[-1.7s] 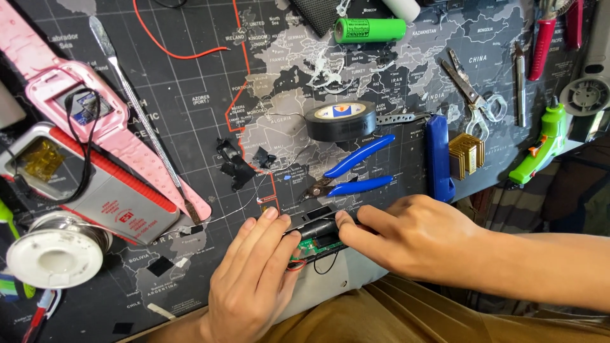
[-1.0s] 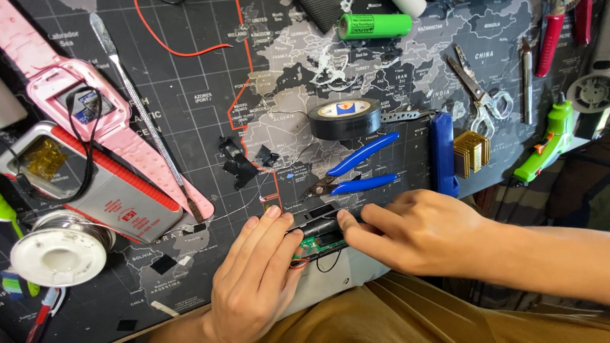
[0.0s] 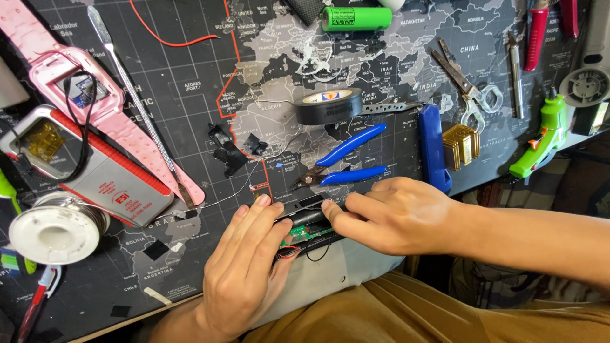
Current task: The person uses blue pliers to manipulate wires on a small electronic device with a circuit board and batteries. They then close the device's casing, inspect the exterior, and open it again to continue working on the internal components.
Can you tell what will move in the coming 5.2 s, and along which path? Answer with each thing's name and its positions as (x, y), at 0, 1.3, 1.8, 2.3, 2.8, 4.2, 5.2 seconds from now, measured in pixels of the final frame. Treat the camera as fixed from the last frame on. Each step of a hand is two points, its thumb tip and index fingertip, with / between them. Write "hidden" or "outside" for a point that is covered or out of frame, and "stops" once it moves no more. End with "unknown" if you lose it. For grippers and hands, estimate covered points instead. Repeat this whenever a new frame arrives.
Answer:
small black electronic device with green circuit board: (305, 225) (302, 225) (303, 225) (298, 228) (297, 229) (297, 229) (294, 236)
left hand: (287, 247)/(287, 223) (292, 248)/(286, 226) (290, 247)/(286, 226) (289, 247)/(286, 227) (293, 247)/(276, 236) stops
right hand: (350, 208)/(331, 206) (352, 212)/(327, 206) (348, 211)/(329, 207) (323, 214)/(315, 214) (337, 214)/(324, 211) (335, 225)/(319, 212) (324, 215)/(319, 214)

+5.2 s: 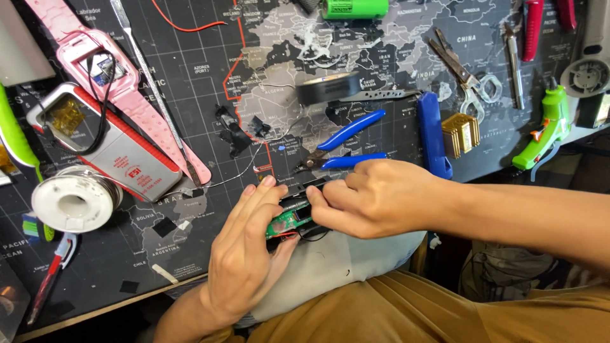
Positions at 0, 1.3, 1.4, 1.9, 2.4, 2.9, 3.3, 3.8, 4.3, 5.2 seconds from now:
small black electronic device with green circuit board: (295, 212) (302, 211) (299, 211) (299, 210) (298, 209) (304, 210) stops
right hand: (324, 193)/(320, 192) (338, 189)/(327, 190) (329, 192)/(323, 193) (324, 201)/(322, 198) (324, 197)/(322, 195) (330, 194)/(350, 202) (333, 198)/(343, 201) (334, 198)/(342, 198) (364, 181)/(370, 193) (350, 193)/(347, 192)

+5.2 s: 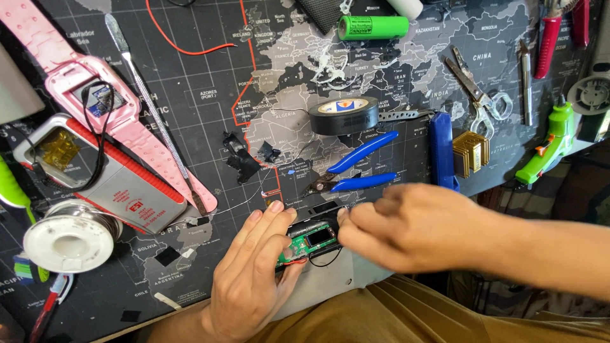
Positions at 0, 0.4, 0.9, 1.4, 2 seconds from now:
right hand: (356, 221)/(352, 219) (356, 225)/(348, 222) (368, 210)/(363, 224) (371, 205)/(372, 224) (352, 227)/(350, 220)

